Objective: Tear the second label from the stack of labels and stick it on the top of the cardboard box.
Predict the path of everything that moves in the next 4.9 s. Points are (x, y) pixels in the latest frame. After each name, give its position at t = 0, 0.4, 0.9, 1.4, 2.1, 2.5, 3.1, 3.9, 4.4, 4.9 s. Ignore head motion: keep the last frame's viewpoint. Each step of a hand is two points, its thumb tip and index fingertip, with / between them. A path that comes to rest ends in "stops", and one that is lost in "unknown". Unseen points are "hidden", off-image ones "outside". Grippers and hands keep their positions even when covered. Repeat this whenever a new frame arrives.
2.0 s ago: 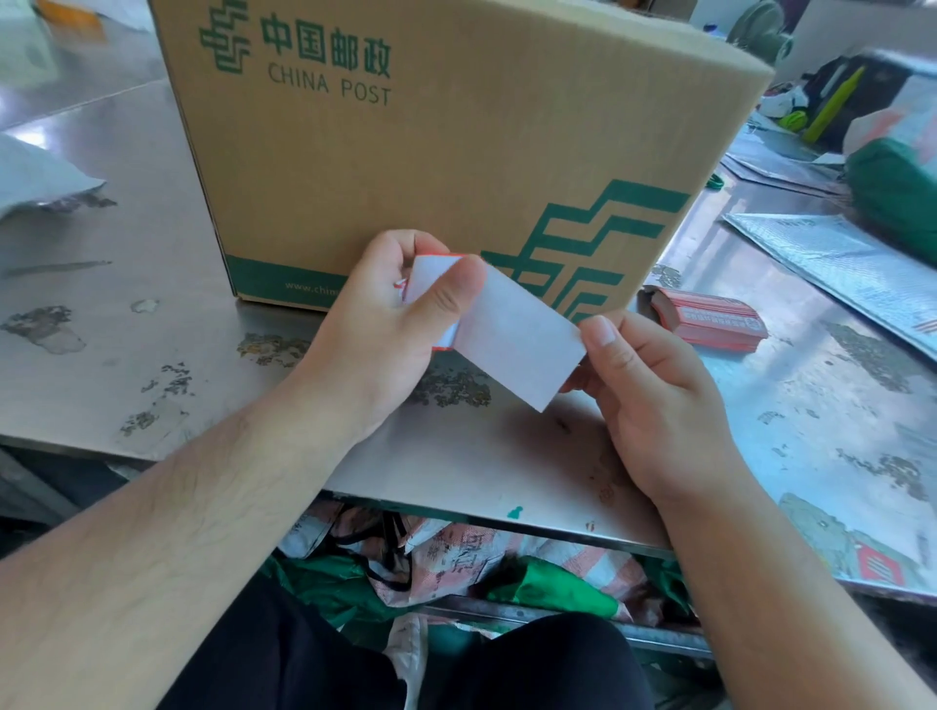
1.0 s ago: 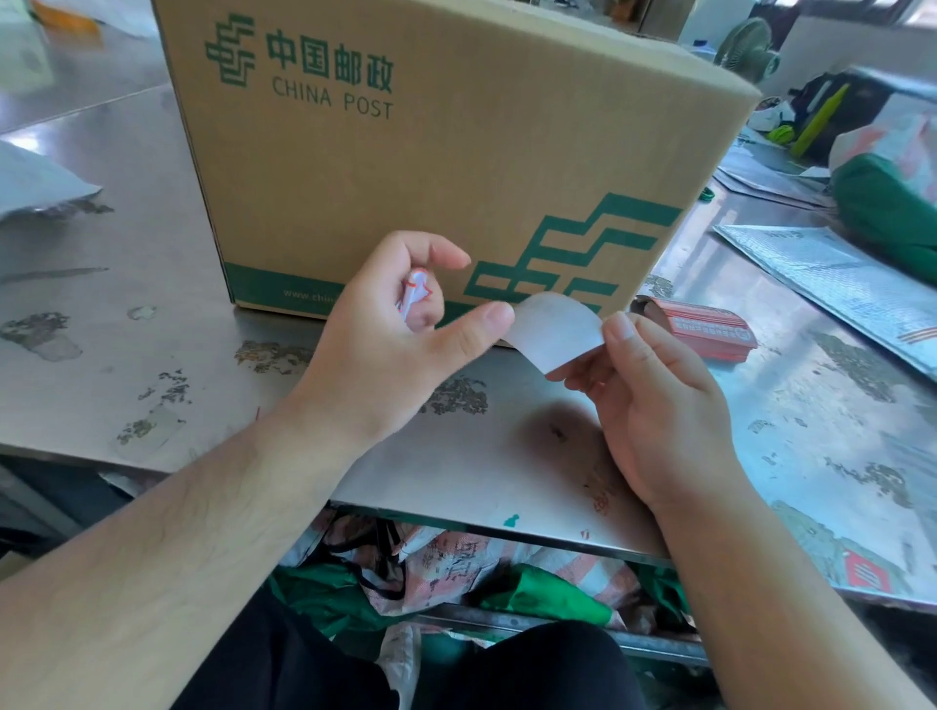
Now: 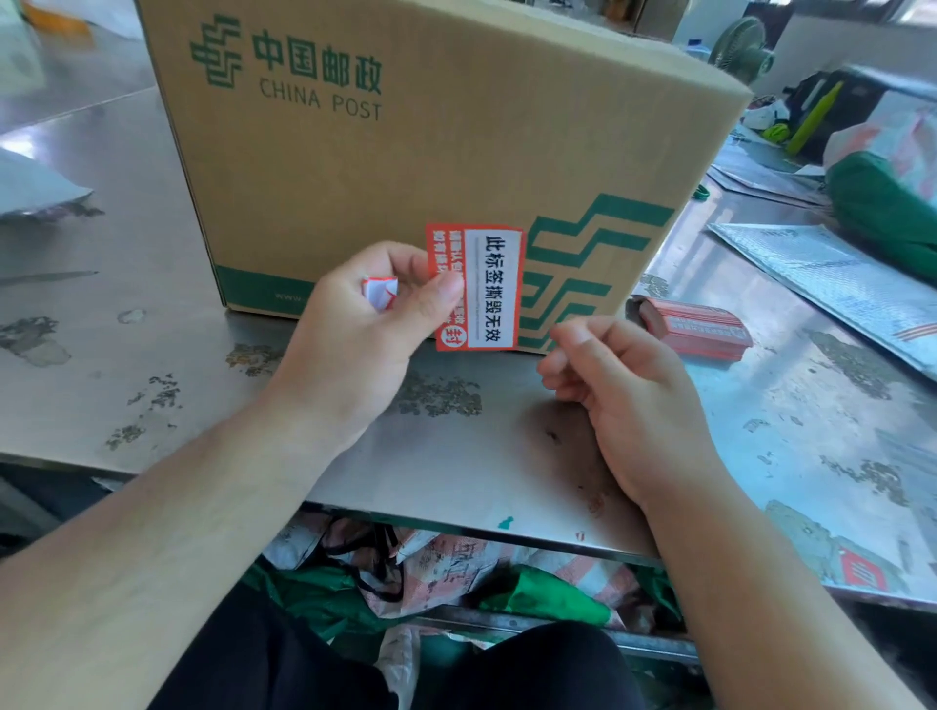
red and white seal label: (476, 288) (483, 281) (523, 294) (517, 352) (513, 319) (531, 323) (509, 296) outside outside outside
white red-edged backing paper: (381, 293) (374, 289) (403, 303) (401, 303) (396, 301) (405, 307) (351, 296) outside outside hidden
left hand: (456, 280)/(440, 293) (457, 278)/(438, 284) (475, 273)/(479, 295) (492, 287)/(466, 297) (470, 298)/(455, 318) (480, 303)/(475, 308) (452, 281)/(428, 249) outside outside outside
right hand: (562, 328)/(550, 349) (536, 373)/(516, 355) (574, 336)/(560, 356) (578, 363)/(576, 375) (562, 334)/(562, 325) (577, 325)/(572, 341) (591, 272)/(578, 304) outside outside outside

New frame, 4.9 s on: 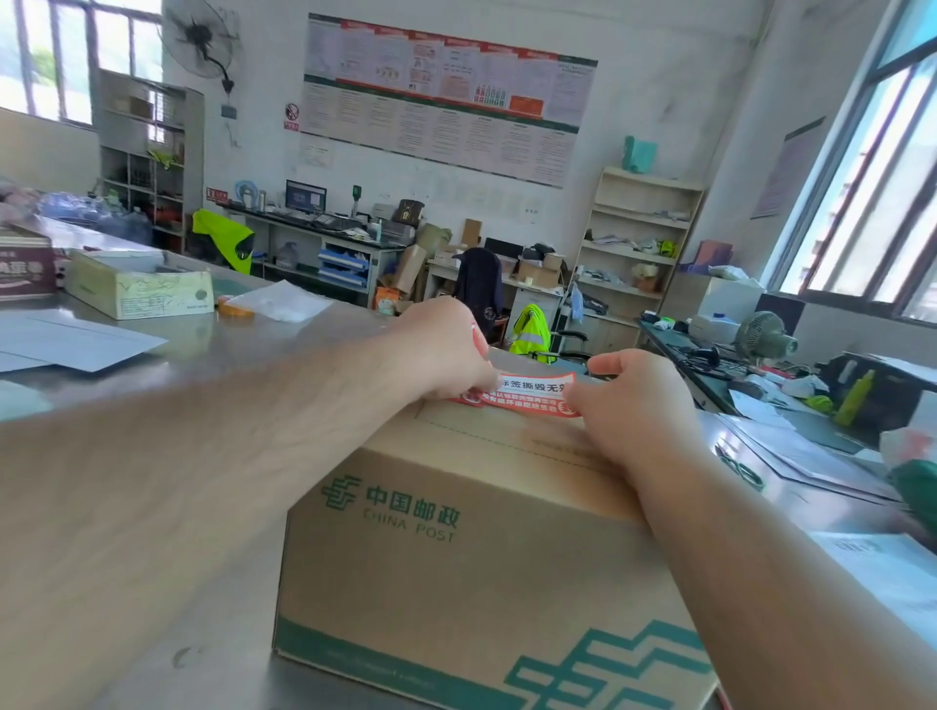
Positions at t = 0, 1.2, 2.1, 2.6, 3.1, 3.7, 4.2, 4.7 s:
red and white seal label: (527, 394) (527, 414) (511, 408) (527, 411) stops
white red-edged backing paper: hidden hidden (450, 345) hidden hidden hidden (388, 338) (378, 331)
left hand: (510, 375)/(488, 368) (509, 394)/(480, 378) (481, 394)/(462, 377) (485, 369)/(438, 373) (477, 366)/(439, 365) (458, 362)/(437, 362) (427, 370)/(409, 352) (389, 351)/(400, 336)
right hand: (575, 378)/(588, 355) (572, 396)/(578, 366) (524, 396)/(571, 378) (606, 402)/(598, 393) (581, 396)/(603, 421) (585, 403)/(595, 409) (544, 400)/(577, 390) (557, 398)/(585, 392)

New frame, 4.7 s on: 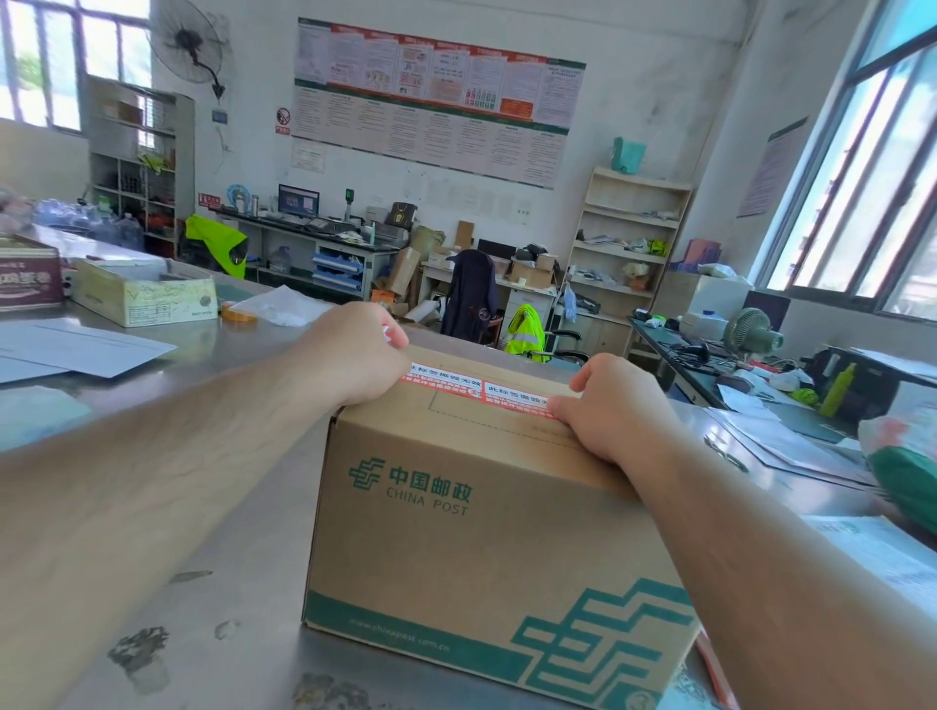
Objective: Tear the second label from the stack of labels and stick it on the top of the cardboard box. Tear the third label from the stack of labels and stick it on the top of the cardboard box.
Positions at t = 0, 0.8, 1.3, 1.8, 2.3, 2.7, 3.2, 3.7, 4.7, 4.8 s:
red and white seal label: hidden hidden hidden hidden (735, 671) (747, 664) (748, 669) (759, 682) (765, 691) (769, 693)
white red-edged backing paper: (389, 334) (452, 621) outside (598, 709) stops
left hand: (401, 351)/(409, 338) (503, 623)/(504, 638) outside outside stops
right hand: (553, 391)/(578, 386) (592, 607)/(624, 641) outside (718, 670)/(726, 631) (755, 674)/(744, 666) (758, 665)/(817, 693) (776, 672)/(814, 697) (765, 678)/(848, 692) (801, 691)/outside (806, 692)/outside

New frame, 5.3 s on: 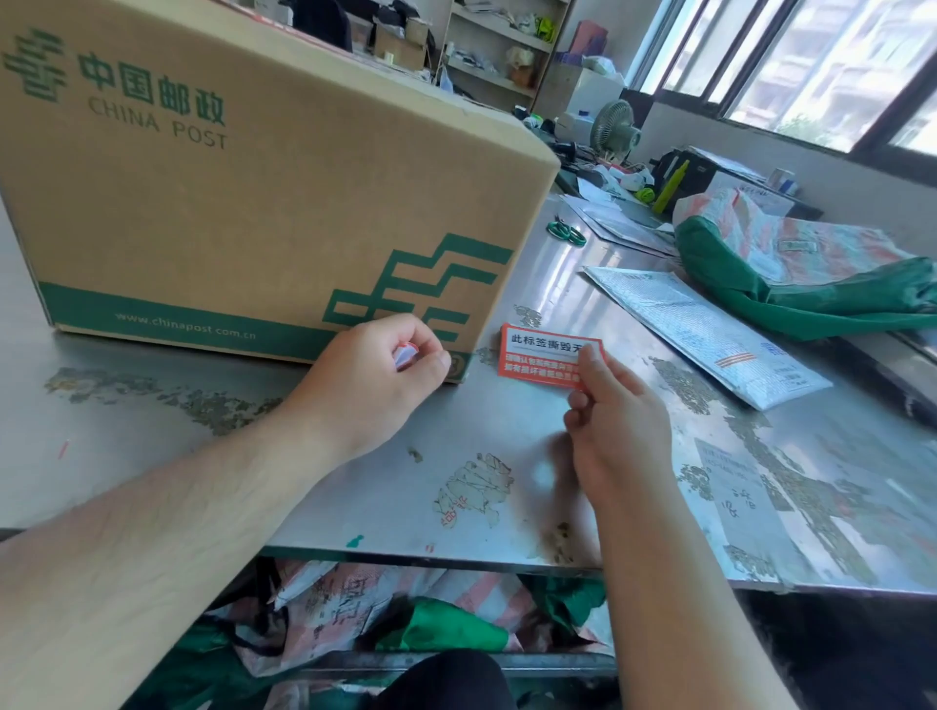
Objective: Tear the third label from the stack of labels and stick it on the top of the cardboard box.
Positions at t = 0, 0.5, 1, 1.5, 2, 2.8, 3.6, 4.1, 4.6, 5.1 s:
red and white seal label: (549, 357) (433, 357) (376, 359) (375, 363) (354, 351) (337, 352) (329, 367) (337, 367) stops
white red-edged backing paper: (404, 356) (325, 328) (270, 332) (270, 339) (260, 329) (240, 322) (243, 333) (241, 332) (239, 334) (251, 337)
left hand: (444, 349)/(435, 372) (397, 314)/(389, 339) (332, 327)/(317, 349) (338, 330)/(310, 362) (319, 312)/(306, 352) (322, 304)/(305, 351) (299, 359)/(315, 360) (344, 348)/(317, 364) (319, 360)/(316, 365) (322, 363)/(317, 367)
right hand: (580, 351)/(574, 351) (450, 366)/(440, 368) (425, 340)/(417, 356) (403, 349)/(419, 360) (391, 347)/(369, 351) (387, 360)/(340, 347) (372, 386)/(331, 360) (373, 384)/(336, 358) (386, 374)/(343, 363) (381, 373)/(338, 365)

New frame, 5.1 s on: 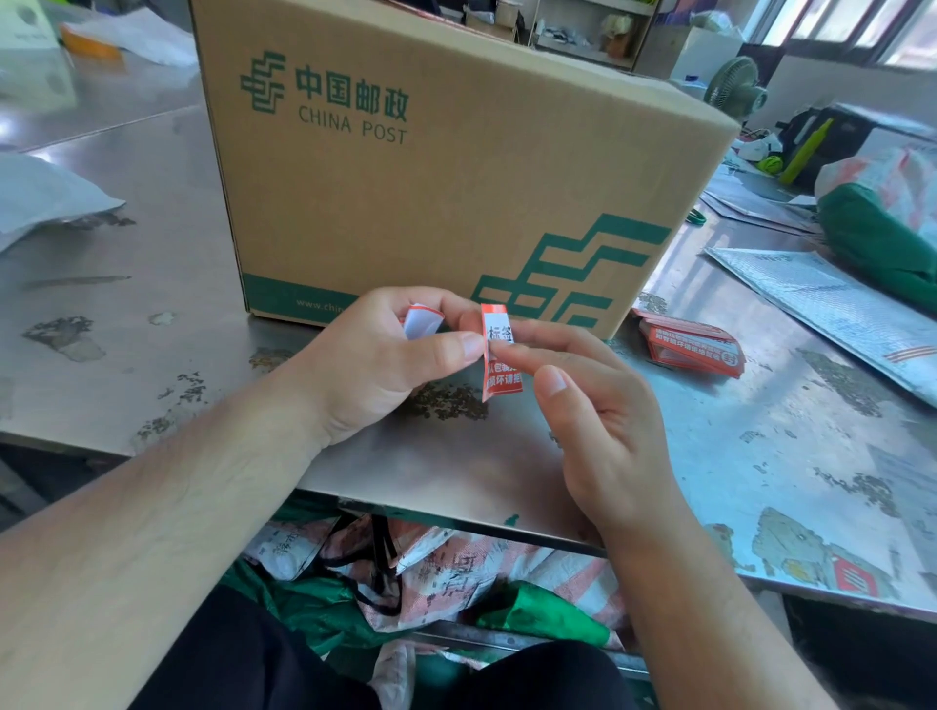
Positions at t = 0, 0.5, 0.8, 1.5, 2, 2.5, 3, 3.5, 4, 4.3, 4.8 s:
red and white seal label: (499, 353) (494, 344) (492, 349) (488, 353) (487, 356) (484, 355) (496, 346) (488, 350) (479, 349) (476, 351) (506, 383)
white red-edged backing paper: (422, 321) (418, 313) (423, 319) (428, 323) (428, 324) (426, 323) (424, 317) (418, 312) (421, 310) (419, 309) (443, 340)
left hand: (484, 347)/(478, 350) (491, 335)/(488, 338) (481, 341)/(481, 348) (481, 343)/(485, 352) (483, 345)/(484, 355) (485, 343)/(488, 351) (480, 332)/(482, 338) (474, 316)/(474, 330) (479, 317)/(468, 333) (478, 318)/(465, 334) (506, 360)/(494, 373)
right hand: (543, 358)/(494, 349) (544, 362)/(502, 331) (528, 368)/(491, 337) (519, 374)/(486, 336) (517, 378)/(486, 339) (519, 379)/(488, 340) (542, 364)/(493, 331) (535, 367)/(488, 335) (519, 374)/(482, 328) (522, 377)/(483, 335) (528, 340)/(502, 373)

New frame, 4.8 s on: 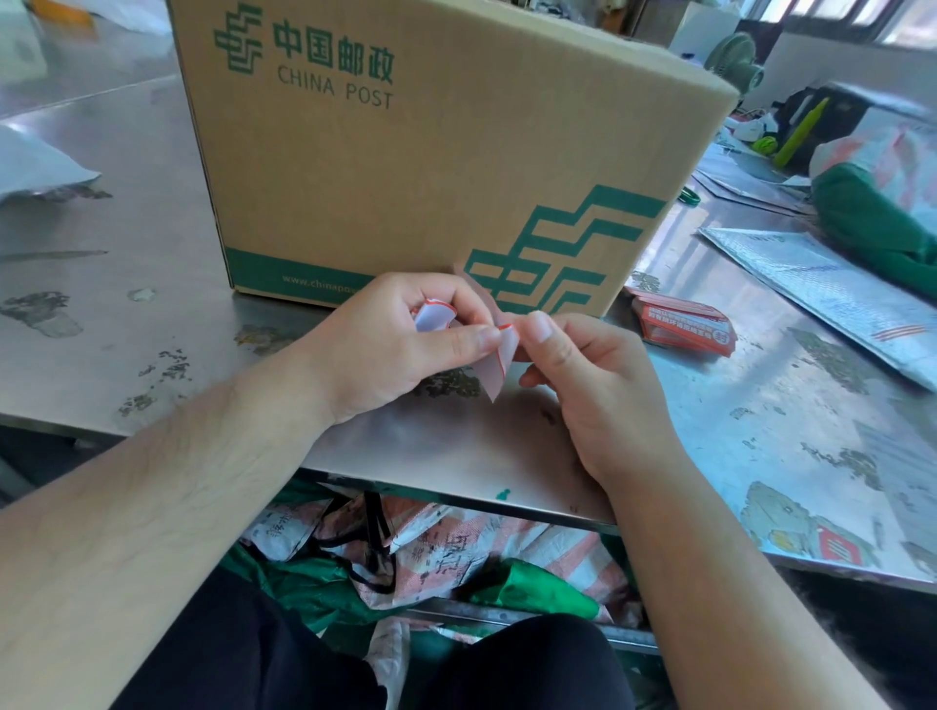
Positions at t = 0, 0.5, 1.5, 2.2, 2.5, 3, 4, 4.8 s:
red and white seal label: (498, 359) (499, 347) (499, 331) (535, 321) (552, 321) (557, 215) outside outside
white red-edged backing paper: (433, 315) (424, 304) hidden (406, 343) (387, 248) (374, 121) hidden hidden
white red-edged backing paper: (485, 351) (481, 332) (463, 318) (441, 303) (415, 307) (377, 123) hidden hidden
left hand: (497, 335)/(486, 348) (486, 330)/(469, 339) (483, 278)/(467, 315) (399, 295)/(403, 280) (431, 257)/(427, 234) (505, 111)/(495, 110) outside outside
right hand: (520, 314)/(494, 348) (527, 316)/(506, 348) (544, 309)/(521, 343) (597, 300)/(572, 325) (607, 305)/(593, 328) (612, 212)/(623, 220) outside outside

